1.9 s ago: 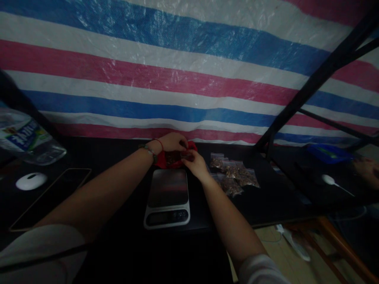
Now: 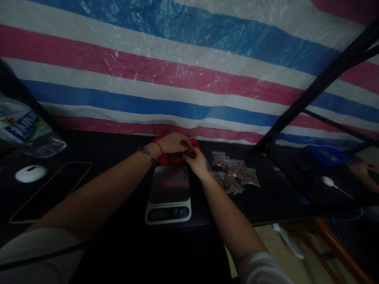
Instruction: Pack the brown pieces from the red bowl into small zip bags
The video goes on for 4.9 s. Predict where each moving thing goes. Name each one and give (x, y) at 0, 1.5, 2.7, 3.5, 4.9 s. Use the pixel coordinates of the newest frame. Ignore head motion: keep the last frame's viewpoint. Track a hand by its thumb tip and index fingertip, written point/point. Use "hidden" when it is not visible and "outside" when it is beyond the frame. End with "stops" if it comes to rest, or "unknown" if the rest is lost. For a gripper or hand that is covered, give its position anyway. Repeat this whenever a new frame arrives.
small clear plastic cup: (189, 154) (191, 151) (185, 155) (182, 153) (180, 153)
left hand: (189, 149)/(192, 150) (180, 146)/(179, 144) (176, 143)/(179, 143) (181, 151)/(185, 150) (176, 149)/(180, 148)
right hand: (184, 156)/(187, 149) (186, 154)/(189, 147) (181, 159)/(182, 151) (178, 156)/(179, 148) (177, 156)/(180, 148)

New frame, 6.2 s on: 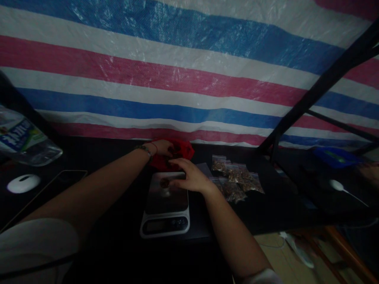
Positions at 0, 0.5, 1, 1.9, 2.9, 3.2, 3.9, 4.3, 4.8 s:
small clear plastic cup: (165, 185) (165, 185) (167, 181) (176, 179) stops
handful of brown pieces: hidden hidden hidden (164, 161) (164, 184) stops
left hand: (172, 157)/(175, 155) (170, 154)/(172, 154) (169, 153)/(173, 152) (165, 168)/(167, 167) (157, 174)/(166, 173) (161, 167)/(168, 168) (164, 167)/(167, 168) (168, 151)/(171, 154) unknown
right hand: (170, 185)/(167, 163) (174, 176)/(171, 163) (163, 195)/(159, 172) (174, 188)/(173, 168) (178, 177)/(175, 168) (182, 168)/(179, 169) stops

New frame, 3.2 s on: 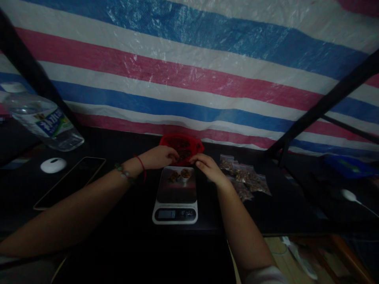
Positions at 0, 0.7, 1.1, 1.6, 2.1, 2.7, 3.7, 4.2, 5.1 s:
left hand: (173, 161)/(179, 162) (175, 161)/(178, 162) (179, 146)/(181, 150) unknown

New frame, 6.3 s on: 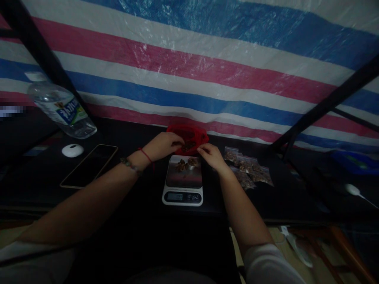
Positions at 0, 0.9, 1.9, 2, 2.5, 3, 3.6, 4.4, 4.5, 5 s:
small clear zip bag: hidden (203, 156) (179, 138) (180, 140) (188, 142) (186, 142) (182, 137) (185, 143) (184, 146) (177, 146)
left hand: (181, 146)/(185, 146) (176, 138)/(177, 138) (171, 135)/(165, 123) (171, 135)/(166, 124) (187, 151)/(187, 146) (178, 144)/(179, 146) (184, 150)/(184, 151) (182, 151)/(181, 133) (184, 156)/(188, 136) (181, 153)/(182, 138)
right hand: (198, 149)/(197, 151) (208, 158)/(206, 159) (190, 146)/(189, 146) (189, 147)/(188, 148) (187, 146)/(187, 147) (188, 148)/(186, 151) (188, 147)/(183, 143) (186, 149)/(187, 144) (184, 152)/(185, 146) (196, 149)/(192, 143)

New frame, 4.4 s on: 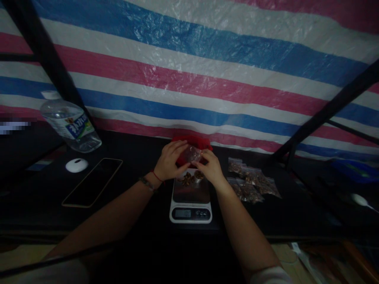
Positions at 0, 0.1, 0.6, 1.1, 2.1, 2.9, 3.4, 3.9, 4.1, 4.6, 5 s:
small clear plastic cup: (199, 176) (199, 176) (199, 176) (199, 174) (198, 163) (214, 161) (213, 163) stops
small clear zip bag: (192, 155) (192, 159) (184, 158) (182, 159) (187, 165) (182, 158) (177, 155) (178, 155) (177, 156) (179, 161) (180, 161)
handful of brown pieces: (188, 178) (188, 178) (188, 178) (188, 178) (188, 178) (188, 178) (188, 178) (187, 181) (187, 183) (188, 178) (195, 168)
left hand: (189, 164)/(189, 146) (192, 169)/(196, 149) (188, 166)/(188, 150) (187, 165)/(186, 151) (194, 173)/(192, 158) (186, 164)/(185, 152) (182, 159)/(181, 150) (183, 160)/(183, 152) (183, 160)/(183, 152) (184, 167)/(186, 159) (184, 168)/(186, 161)
right hand: (193, 161)/(193, 156) (191, 164)/(191, 158) (205, 162)/(199, 155) (200, 181)/(197, 172) (197, 168)/(197, 155) (213, 166)/(212, 158) (196, 173)/(193, 170) (184, 182)/(181, 181) (188, 197)/(182, 182) (190, 179)/(186, 182) (193, 171)/(187, 172)

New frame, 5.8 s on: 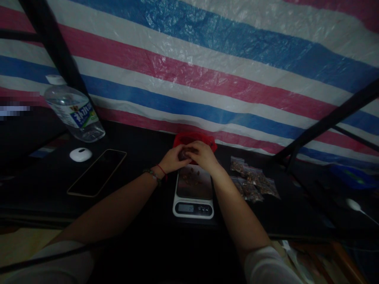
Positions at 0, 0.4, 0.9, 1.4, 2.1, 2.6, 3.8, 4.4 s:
right hand: (188, 153)/(183, 148) (195, 156)/(191, 157) (183, 178)/(183, 177) (196, 169)/(192, 172) (195, 179)/(189, 179) (199, 171)/(192, 171) (203, 188)/(198, 182) (189, 185)/(184, 183)

